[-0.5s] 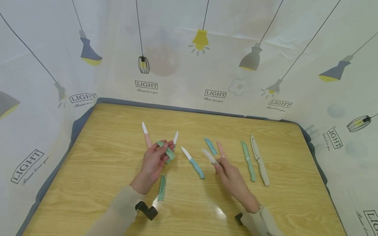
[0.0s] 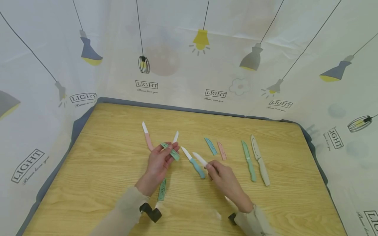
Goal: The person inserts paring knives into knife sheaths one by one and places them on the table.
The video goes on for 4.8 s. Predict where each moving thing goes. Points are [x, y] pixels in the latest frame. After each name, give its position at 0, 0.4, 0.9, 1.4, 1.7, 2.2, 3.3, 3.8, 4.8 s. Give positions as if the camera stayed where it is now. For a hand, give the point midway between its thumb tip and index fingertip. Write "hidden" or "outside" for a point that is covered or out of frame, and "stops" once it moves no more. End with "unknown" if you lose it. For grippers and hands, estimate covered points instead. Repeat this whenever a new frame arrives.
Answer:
green-handled paring knife: [207, 166] [203, 169] [200, 169] [199, 168] [198, 168] [196, 166] [194, 164] [195, 164] [216, 161]
green knife sheath: [171, 151] [173, 152] [174, 151] [176, 151] [177, 152] [180, 153] [184, 156] [185, 155] [206, 148]
left hand: [173, 143] [175, 143] [176, 143] [178, 144] [178, 145] [181, 146] [186, 149] [186, 147] [178, 143]
right hand: [206, 165] [202, 166] [199, 168] [198, 167] [197, 166] [196, 165] [193, 163] [194, 162] [215, 160]

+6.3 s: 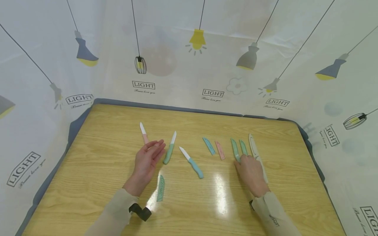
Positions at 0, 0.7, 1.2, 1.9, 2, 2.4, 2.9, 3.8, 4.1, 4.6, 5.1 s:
blue knife sheath: [209, 146] [209, 146] [209, 146] [209, 146] [209, 146] [209, 146] [210, 147] [205, 142] [203, 140] [192, 131] [179, 137]
left hand: [160, 142] [156, 139] [158, 137] [193, 136] [197, 137] [207, 140] [212, 145] [201, 140] [200, 142] [195, 131] [183, 133]
right hand: [236, 163] [237, 156] [238, 154] [239, 154] [240, 155] [240, 155] [239, 157] [238, 157] [238, 156] [234, 156] [221, 156]

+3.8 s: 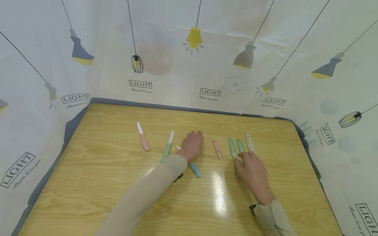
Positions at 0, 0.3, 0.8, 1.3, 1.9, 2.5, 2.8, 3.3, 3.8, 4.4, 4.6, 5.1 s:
blue-handled paring knife: [191, 163] [191, 163] [191, 163] [191, 163] [191, 163] [191, 163] [189, 162] [191, 162] [195, 159] [203, 156] [202, 159] [194, 162]
blue knife sheath: [202, 141] [200, 139] [189, 131] [176, 136] [164, 140] [157, 144] [157, 145] [156, 145] [157, 145] [160, 143] [163, 143] [169, 142]
left hand: [199, 139] [197, 141] [192, 130] [180, 133] [168, 136] [161, 139] [160, 140] [160, 140] [160, 139] [163, 138] [165, 137] [171, 137]
right hand: [235, 156] [235, 155] [232, 155] [218, 155] [200, 154] [192, 153] [190, 159] [192, 161] [196, 157] [201, 155] [199, 158] [193, 163]

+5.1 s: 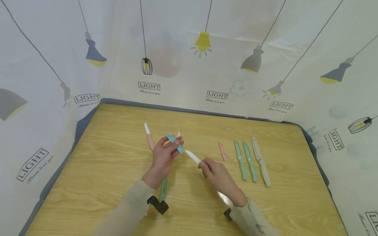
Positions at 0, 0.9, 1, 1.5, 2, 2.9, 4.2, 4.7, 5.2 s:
blue-handled paring knife: [201, 163] [199, 163] [198, 162] [196, 160] [197, 160] [202, 163] [234, 161] stops
blue knife sheath: [175, 143] [182, 147] [182, 146] [186, 150] [188, 151] [193, 152] [232, 150] stops
left hand: [178, 138] [184, 140] [183, 139] [187, 141] [189, 144] [189, 139] [158, 138] [150, 136] [148, 131]
right hand: [200, 164] [197, 163] [197, 163] [195, 160] [196, 160] [202, 161] [233, 164] [237, 155] [239, 152]

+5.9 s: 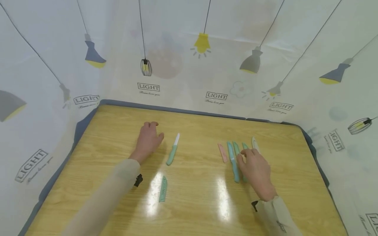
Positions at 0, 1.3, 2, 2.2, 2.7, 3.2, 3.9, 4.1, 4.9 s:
pink knife sheath: [223, 153] [213, 152] [207, 145] [205, 144] [200, 139] [161, 137] [119, 145] [113, 148] [101, 156]
left hand: [163, 129] [215, 155] [208, 150] [206, 150] [199, 139] [165, 132] [125, 139] [119, 141] [107, 149]
right hand: [238, 153] [242, 153] [241, 153] [240, 153] [235, 153] [216, 147] [178, 139] [170, 139] [148, 140]

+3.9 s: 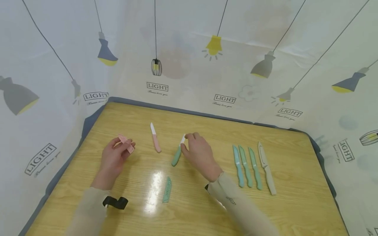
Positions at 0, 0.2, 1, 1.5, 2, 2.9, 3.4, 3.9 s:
pink-handled paring knife: [155, 137] [155, 137] [155, 137] [155, 136] [155, 138] [173, 143] [188, 151] [200, 159]
pink knife sheath: [126, 144] [120, 146] [108, 154] [107, 155] [110, 154] [125, 152] [142, 148] [161, 146]
left hand: [132, 138] [126, 139] [114, 147] [113, 149] [116, 149] [130, 145] [146, 142] [165, 140]
right hand: [185, 140] [177, 140] [154, 139] [154, 139] [158, 138] [170, 146] [182, 151] [193, 157]

